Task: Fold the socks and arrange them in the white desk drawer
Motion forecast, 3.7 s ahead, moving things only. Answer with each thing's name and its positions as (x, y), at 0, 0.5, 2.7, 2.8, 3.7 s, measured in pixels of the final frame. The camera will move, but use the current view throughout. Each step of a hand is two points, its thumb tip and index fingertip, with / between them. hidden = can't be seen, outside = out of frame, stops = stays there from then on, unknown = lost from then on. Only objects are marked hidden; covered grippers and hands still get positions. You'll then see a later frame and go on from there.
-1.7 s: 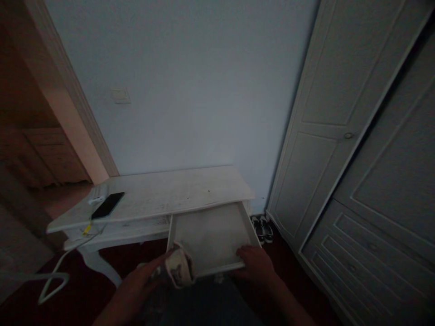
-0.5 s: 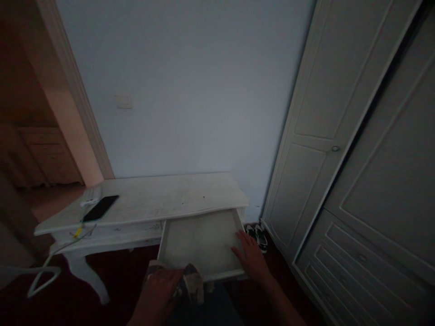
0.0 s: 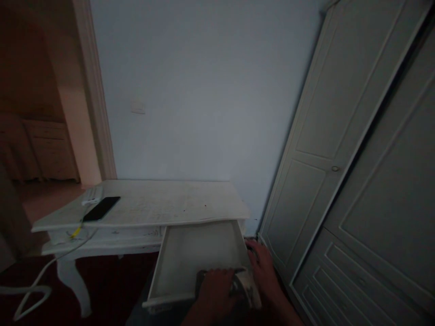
brown and beige patterned cloth: (239, 286) (206, 293) hidden (243, 237) (244, 239)
right hand: (245, 252)/(240, 244) outside/(205, 273) unknown

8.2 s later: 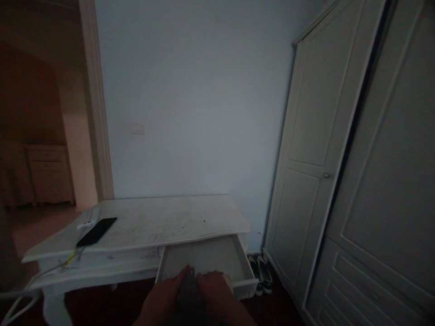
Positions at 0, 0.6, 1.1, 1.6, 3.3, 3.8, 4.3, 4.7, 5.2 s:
brown and beige patterned cloth: (189, 294) (185, 296) (193, 301) (184, 298) (161, 271) (170, 279) (179, 288) (187, 295) (185, 295)
right hand: (200, 302)/(195, 284) (194, 305)/(189, 285) (194, 318)/(190, 282) (221, 300)/(227, 285) stops

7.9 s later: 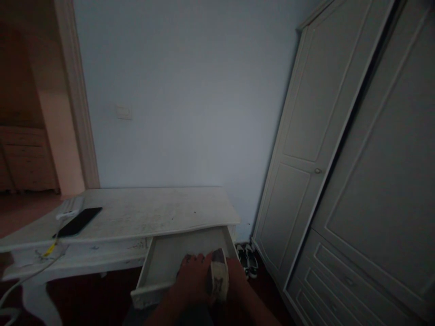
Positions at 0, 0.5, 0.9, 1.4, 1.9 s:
brown and beige patterned cloth: (215, 275) (230, 257) (239, 288) (227, 274) (224, 273)
left hand: (213, 303)/(213, 254) (226, 272)/(224, 242) (230, 313)/(219, 258) (188, 265)/(191, 254) (183, 280)/(187, 272)

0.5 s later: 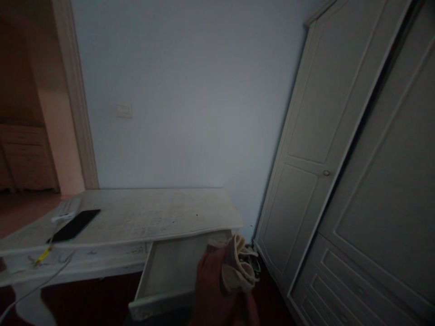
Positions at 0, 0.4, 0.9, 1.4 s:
brown and beige patterned cloth: (236, 265) (246, 300) (232, 283) (229, 280)
left hand: (231, 281)/(228, 248) outside/(223, 265) (190, 272)/(194, 260) (185, 289)/(189, 279)

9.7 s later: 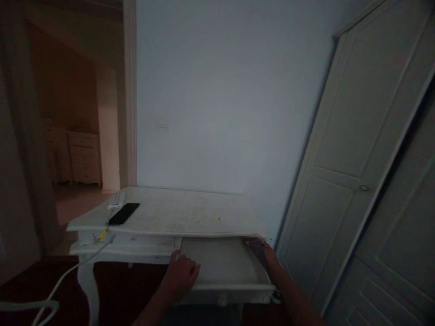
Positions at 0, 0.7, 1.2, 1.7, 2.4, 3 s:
brown and beige patterned cloth: hidden hidden (259, 244) (266, 255) (278, 294) (266, 293)

